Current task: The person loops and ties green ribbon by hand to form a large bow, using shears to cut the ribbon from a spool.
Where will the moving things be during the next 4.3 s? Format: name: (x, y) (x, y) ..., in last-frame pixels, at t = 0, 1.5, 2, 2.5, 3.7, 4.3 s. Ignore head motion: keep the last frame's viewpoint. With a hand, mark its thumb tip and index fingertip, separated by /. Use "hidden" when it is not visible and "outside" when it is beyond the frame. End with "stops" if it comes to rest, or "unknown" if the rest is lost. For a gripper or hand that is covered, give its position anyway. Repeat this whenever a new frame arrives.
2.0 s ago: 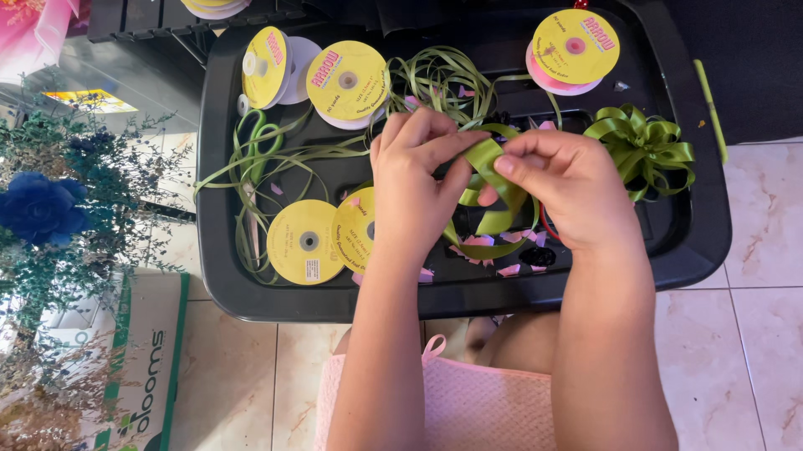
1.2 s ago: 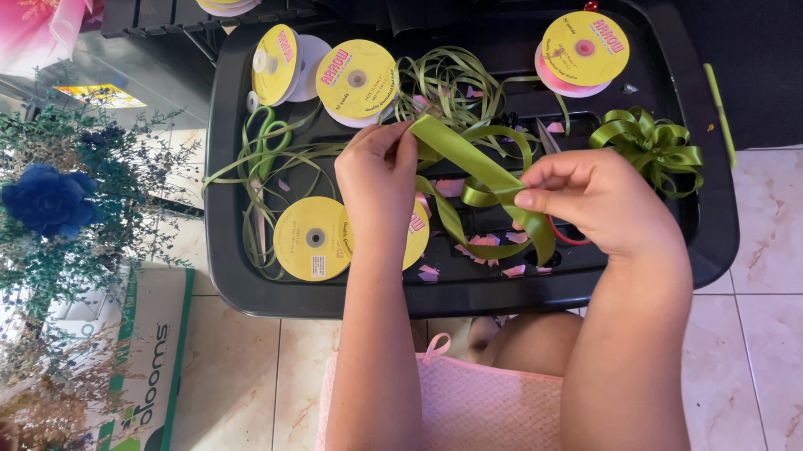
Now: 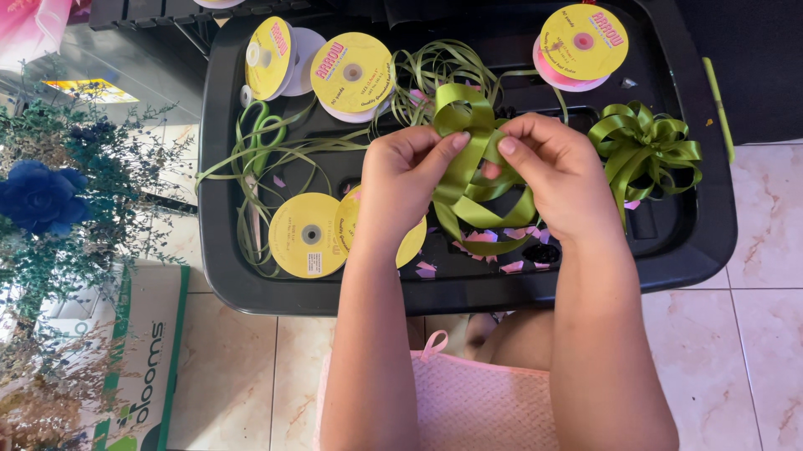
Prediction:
wide green satin ribbon being looped into a bow: (472, 150) (500, 143) (491, 148) (483, 141) (432, 134) (431, 130)
left hand: (453, 135)/(452, 160) (491, 134)/(482, 128) (478, 144)/(474, 144) (467, 130)/(468, 135) (383, 115)/(386, 129) (376, 122)/(383, 129)
right hand: (502, 140)/(493, 145) (492, 133)/(509, 122) (489, 144)/(499, 127) (481, 168)/(498, 107) (549, 145)/(533, 117) (535, 144)/(529, 132)

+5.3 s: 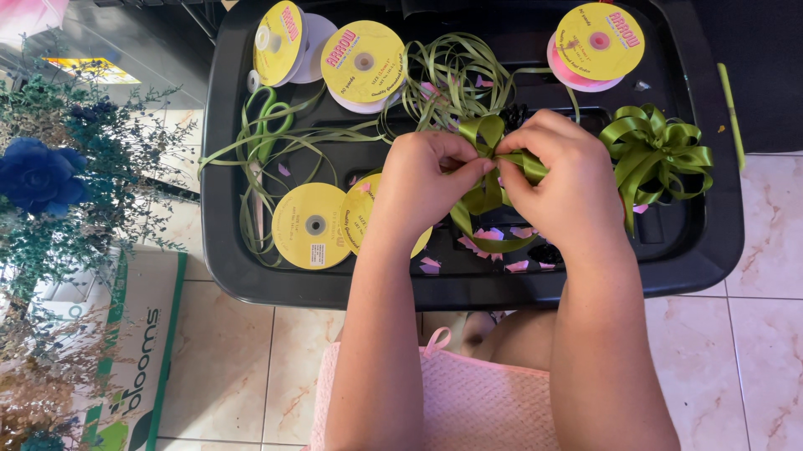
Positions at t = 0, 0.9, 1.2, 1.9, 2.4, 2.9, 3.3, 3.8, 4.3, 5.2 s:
wide green satin ribbon being looped into a bow: (492, 157) (482, 141) (472, 147) (479, 153) (488, 140) (503, 152) (501, 140) (499, 147) (505, 153) (504, 146)
left hand: (478, 165)/(482, 168) (426, 162)/(421, 172) (404, 147)/(398, 156) (465, 149)/(460, 161) (491, 153)/(494, 162) (516, 137)/(516, 142) (502, 148)/(509, 146) (494, 154)/(506, 142) (491, 154)/(493, 154) (482, 146)/(488, 151)
right hand: (507, 152)/(502, 153) (552, 165)/(556, 146) (607, 182)/(583, 226) (589, 101)/(591, 107) (500, 149)/(499, 123) (519, 153)/(532, 162) (518, 143)/(558, 154) (510, 151)/(558, 153) (506, 167)/(524, 162) (507, 155)/(522, 145)

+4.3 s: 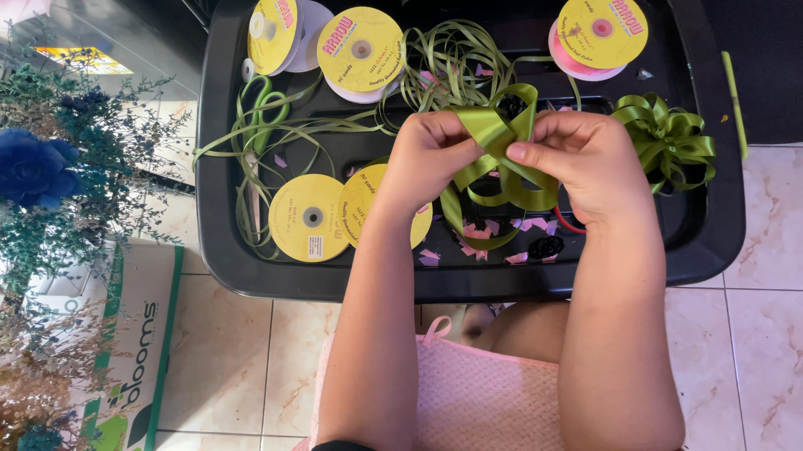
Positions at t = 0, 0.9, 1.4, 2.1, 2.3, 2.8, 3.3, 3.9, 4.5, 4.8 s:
wide green satin ribbon being looped into a bow: (504, 140) (503, 133) (511, 128) (523, 147) (494, 136) (502, 123) (503, 127) (510, 128) (503, 141) (459, 98)
left hand: (490, 142)/(492, 142) (481, 133)/(487, 138) (504, 126)/(495, 141) (448, 125)/(457, 114) (454, 115)/(460, 122) (491, 116)/(491, 126) (499, 128)/(489, 138) (516, 150)/(509, 127) (464, 139)/(465, 145) (415, 103)/(421, 104)
right hand: (505, 154)/(523, 150) (506, 142)/(521, 132) (514, 135)/(530, 125) (544, 154)/(531, 130) (503, 147)/(509, 141) (512, 130)/(525, 128) (506, 130)/(527, 135) (520, 129)/(570, 87) (569, 124)/(569, 104) (634, 113)/(670, 84)

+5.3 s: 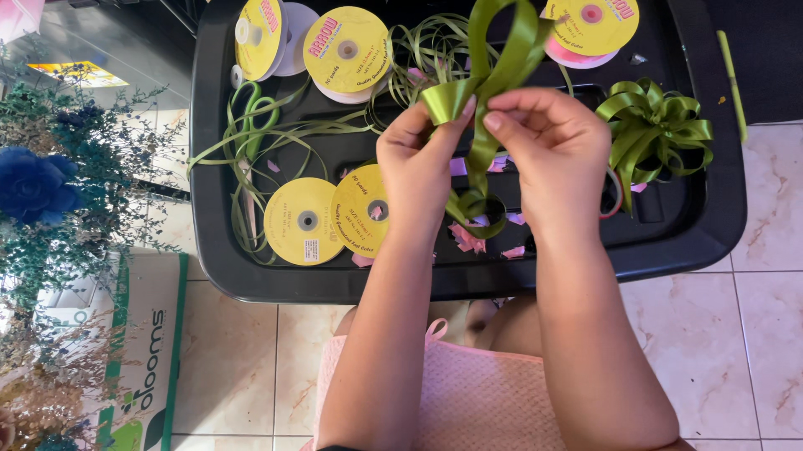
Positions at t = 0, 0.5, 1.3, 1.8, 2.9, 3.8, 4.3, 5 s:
wide green satin ribbon being looped into a bow: (484, 98) (497, 96) (504, 187) (498, 189) (699, 126) (491, 127) (498, 119) (491, 118)
left hand: (471, 107)/(469, 100) (489, 116)/(486, 103) (499, 182)/(471, 192) (494, 190)/(469, 199) (263, 135)/(276, 122) (450, 116)/(460, 111) (450, 122)/(461, 137) (432, 116)/(448, 124)
right hand: (483, 116)/(493, 103) (497, 110)/(541, 103) (508, 200)/(506, 190) (498, 198)/(499, 194) (733, 122)/(692, 86) (516, 141)/(508, 137) (505, 130)/(522, 109) (503, 129)/(526, 115)

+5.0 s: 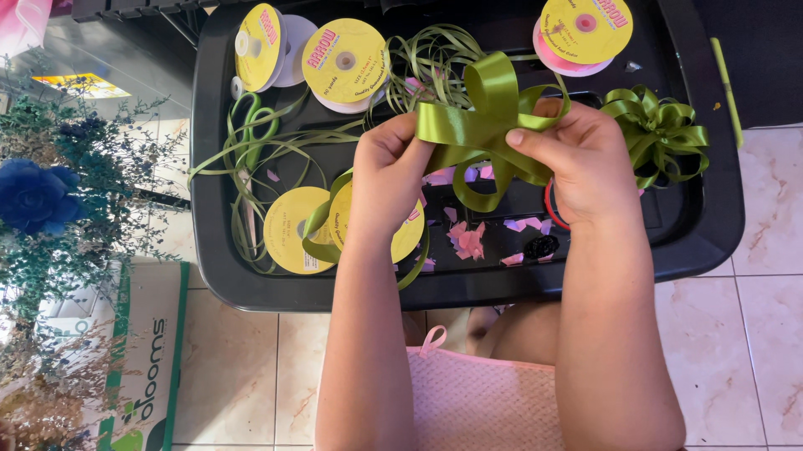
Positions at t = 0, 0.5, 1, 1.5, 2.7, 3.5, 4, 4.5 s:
wide green satin ribbon being looped into a bow: (489, 128) (477, 128) (481, 132) (486, 153) (426, 161) (313, 105) (303, 119) (394, 129)
yellow spool of wide green ribbon: (375, 219) (375, 219) (375, 219) (375, 219) (408, 229) (455, 218) (471, 221) (482, 223)
left hand: (431, 126)/(447, 134) (486, 135)/(467, 131) (494, 132)/(471, 128) (488, 181)/(469, 162) (396, 157)/(385, 136) (300, 121)/(293, 118) (286, 144)/(275, 134) (370, 140)/(367, 142)
right hand: (501, 138)/(524, 125) (482, 142)/(504, 131) (481, 150)/(504, 137) (503, 152)/(536, 92) (555, 179)/(554, 152) (501, 2)/outside unknown

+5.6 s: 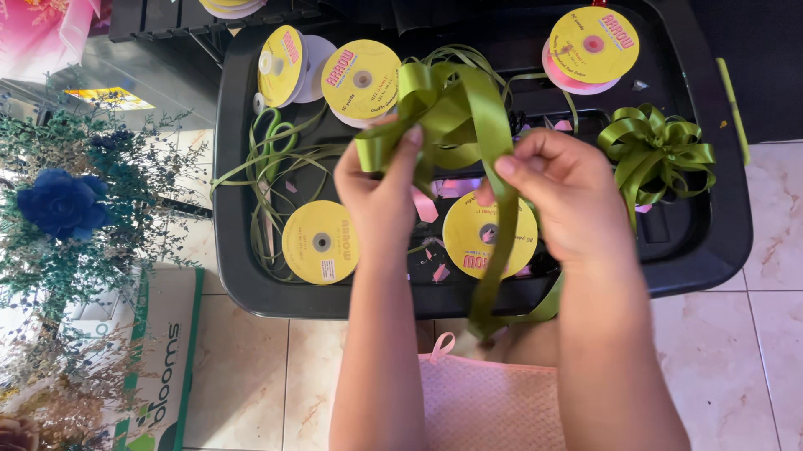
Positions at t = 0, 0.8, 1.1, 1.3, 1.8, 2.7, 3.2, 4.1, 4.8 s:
wide green satin ribbon being looped into a bow: (437, 123) (486, 126) (478, 136) (498, 185) (508, 201) (514, 198) (519, 221) (588, 166) (486, 176)
left hand: (420, 133)/(410, 120) (477, 150)/(470, 141) (462, 152)/(453, 154) (476, 186)/(460, 199) (501, 197)/(498, 203) (513, 195)/(481, 218) (494, 213)/(469, 224) (403, 183)/(431, 144) (429, 153)/(439, 156)
right hand: (489, 166)/(505, 172) (489, 133)/(495, 162) (486, 173)/(502, 195) (562, 175)/(581, 148) (508, 203)/(526, 197) (509, 190)/(530, 187) (548, 210)/(518, 186) (609, 172)/(596, 137) (501, 182)/(495, 163)

